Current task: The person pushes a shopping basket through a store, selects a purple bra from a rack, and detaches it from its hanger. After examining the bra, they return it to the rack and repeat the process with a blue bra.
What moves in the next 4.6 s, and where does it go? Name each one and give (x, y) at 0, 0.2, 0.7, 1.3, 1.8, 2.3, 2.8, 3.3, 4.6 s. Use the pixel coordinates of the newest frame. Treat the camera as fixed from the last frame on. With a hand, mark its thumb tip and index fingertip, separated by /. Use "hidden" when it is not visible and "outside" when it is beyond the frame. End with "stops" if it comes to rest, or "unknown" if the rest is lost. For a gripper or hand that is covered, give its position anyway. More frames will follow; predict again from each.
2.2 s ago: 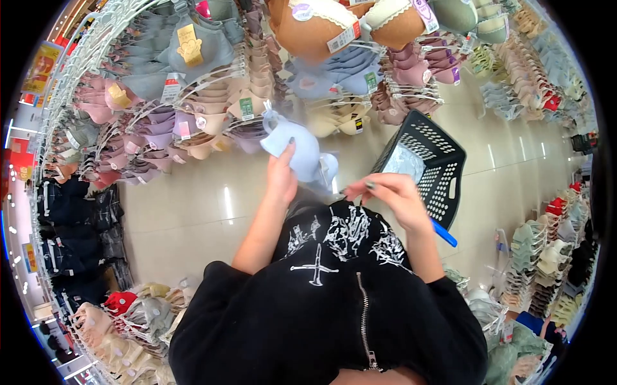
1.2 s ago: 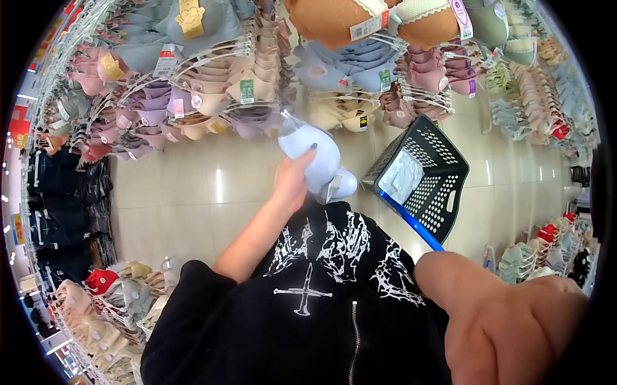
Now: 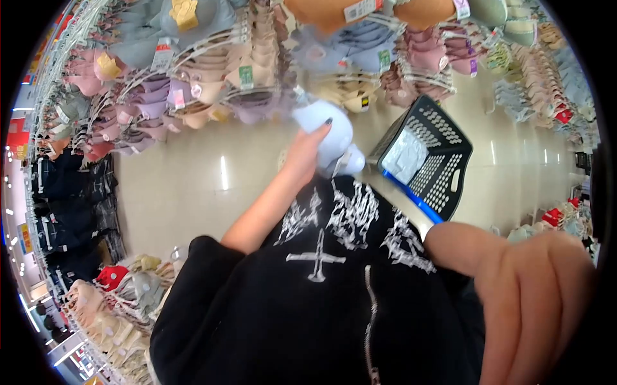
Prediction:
light blue bra on white hanger: (330, 137) (331, 139) (351, 153) (382, 135) (395, 124) (381, 123) (393, 125) (394, 129) (397, 128)
left hand: (327, 124)/(326, 116) (329, 126)/(327, 117) (368, 202)/(389, 205) (373, 199)/(397, 167) (375, 160)/(374, 135) (346, 128)/(341, 99) (340, 130)/(334, 93) (340, 139)/(339, 118) (374, 184)/(379, 127)

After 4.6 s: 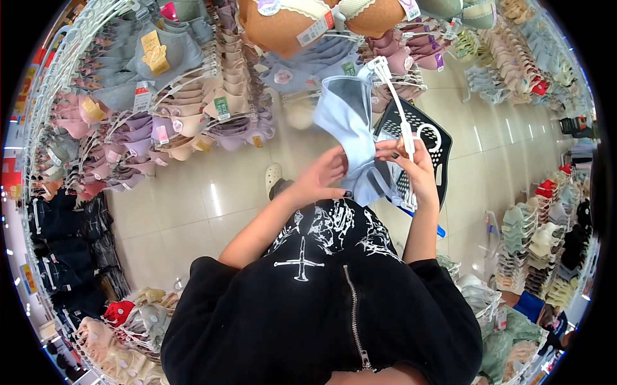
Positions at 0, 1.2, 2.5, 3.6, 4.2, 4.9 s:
light blue bra on white hanger: (361, 140) (353, 146) (347, 139) (372, 131) (379, 133) (389, 139)
left hand: (346, 195)/(345, 141) (269, 111)/(278, 108) (264, 130)/(280, 107) (338, 164)/(347, 164) (351, 175)/(358, 166) (309, 149)/(317, 146)
right hand: (398, 157)/(397, 143) (423, 178)/(421, 159) (404, 167)/(399, 146) (411, 149)/(405, 120) (420, 150)/(413, 115) (413, 137)/(404, 125)

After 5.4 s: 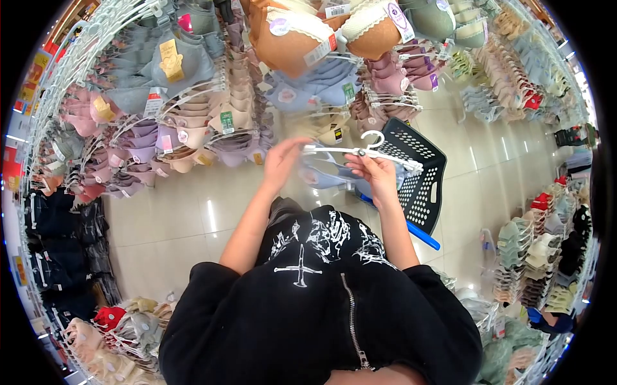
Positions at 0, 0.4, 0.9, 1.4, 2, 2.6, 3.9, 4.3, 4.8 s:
light blue bra on white hanger: (349, 169) (352, 168) (317, 123) (322, 107) (332, 103) (324, 102) stops
black shopping basket with blue handle: (410, 178) (410, 178) (415, 176) (427, 178) (428, 176) (431, 177) (403, 163) (381, 169) (351, 193)
left hand: (301, 148)/(307, 140) (314, 152)/(313, 145) (294, 111)/(292, 110) (296, 82)/(295, 86) (299, 74)/(298, 77) (309, 113)/(314, 91) (293, 219)/(293, 220) (276, 224)/(278, 224) (230, 238)/(232, 238)
right hand: (364, 156)/(353, 155) (364, 159)/(354, 160) (378, 211)/(384, 205) (384, 200)/(389, 197) (389, 197)/(389, 197) (387, 196)/(389, 197) (374, 200)/(379, 198) (371, 201)/(375, 197) (347, 207)/(351, 203)

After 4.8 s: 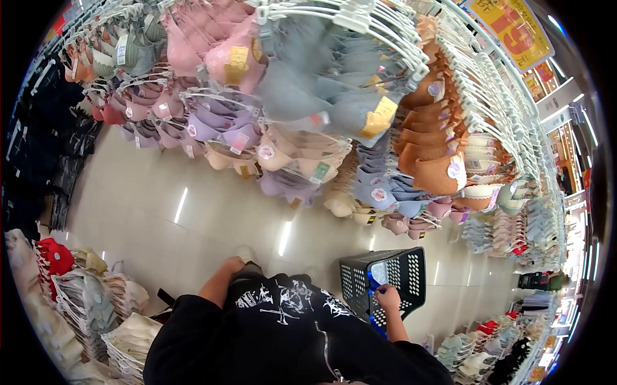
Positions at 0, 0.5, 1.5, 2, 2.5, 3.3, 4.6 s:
black shopping basket with blue handle: (384, 283) (348, 294) (344, 292) (347, 290) (343, 290) (334, 289) (297, 296)
grey-blue bra with gold tag on white hanger: (328, 100) (328, 100) (328, 100) (328, 100) (328, 100) (328, 100) (309, 151)
left hand: (243, 266)/(243, 265) (223, 256)/(223, 257) (195, 288)/(195, 286) (181, 311)/(184, 289) (183, 307)/(190, 287) (185, 305)/(192, 286) (185, 313)/(189, 291)
right hand: (377, 293)/(379, 290) (352, 281)/(355, 282) (344, 280)/(347, 283) (340, 281)/(345, 283) (335, 281)/(339, 282) (323, 283)/(329, 282) (331, 103)/(313, 101)

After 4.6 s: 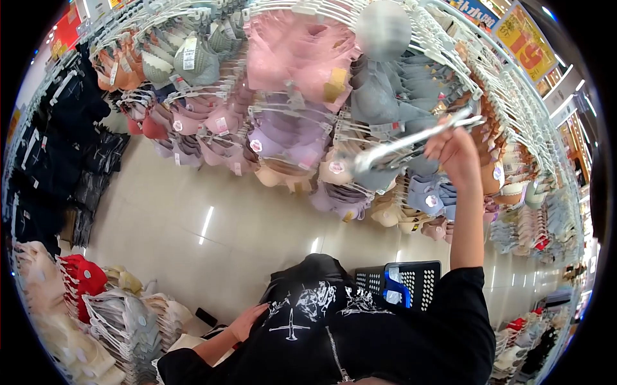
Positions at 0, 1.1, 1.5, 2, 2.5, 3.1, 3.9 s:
grey-blue bra with gold tag on white hanger: (400, 164) (352, 269) (344, 265) (340, 264) (335, 249) (366, 251) (332, 263)
left hand: (264, 329)/(268, 306) (342, 243)/(344, 226) (340, 230)/(331, 206) (319, 220)/(319, 218) (319, 220)/(314, 206) (376, 275)/(377, 251) (339, 240)/(340, 221)
right hand: (454, 130)/(438, 126) (405, 234)/(384, 253) (402, 226)/(383, 241) (385, 227)/(366, 244) (385, 211)/(386, 226) (399, 203)/(399, 204) (370, 226)/(359, 220)

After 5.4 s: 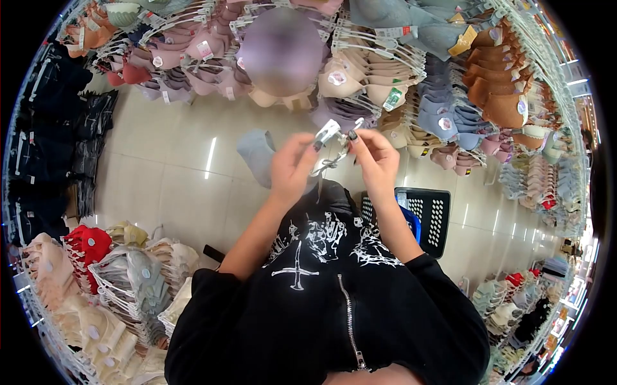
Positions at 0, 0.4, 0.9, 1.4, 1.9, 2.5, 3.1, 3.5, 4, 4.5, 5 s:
grey-blue bra with gold tag on white hanger: (308, 178) (322, 173) (313, 176) (324, 175) (322, 175) (331, 176) (314, 160) (320, 163) (337, 186) stops
left hand: (313, 149)/(315, 141) (326, 151)/(334, 146) (318, 150)/(319, 144) (320, 148)/(321, 142) (322, 149)/(324, 143) (328, 152)/(332, 144) (222, 123)/(234, 125) (237, 125)/(246, 122) (329, 157)/(338, 142) (324, 161)/(330, 155) (325, 160)/(332, 153)
right hand: (353, 142)/(351, 135) (355, 132)/(350, 124) (348, 135)/(348, 133) (359, 130)/(360, 130) (348, 130)/(349, 132) (341, 147)/(338, 134) (425, 130)/(406, 113) (399, 144)/(379, 142) (354, 174)/(349, 172) (351, 178)/(346, 170) (350, 177)/(347, 168)

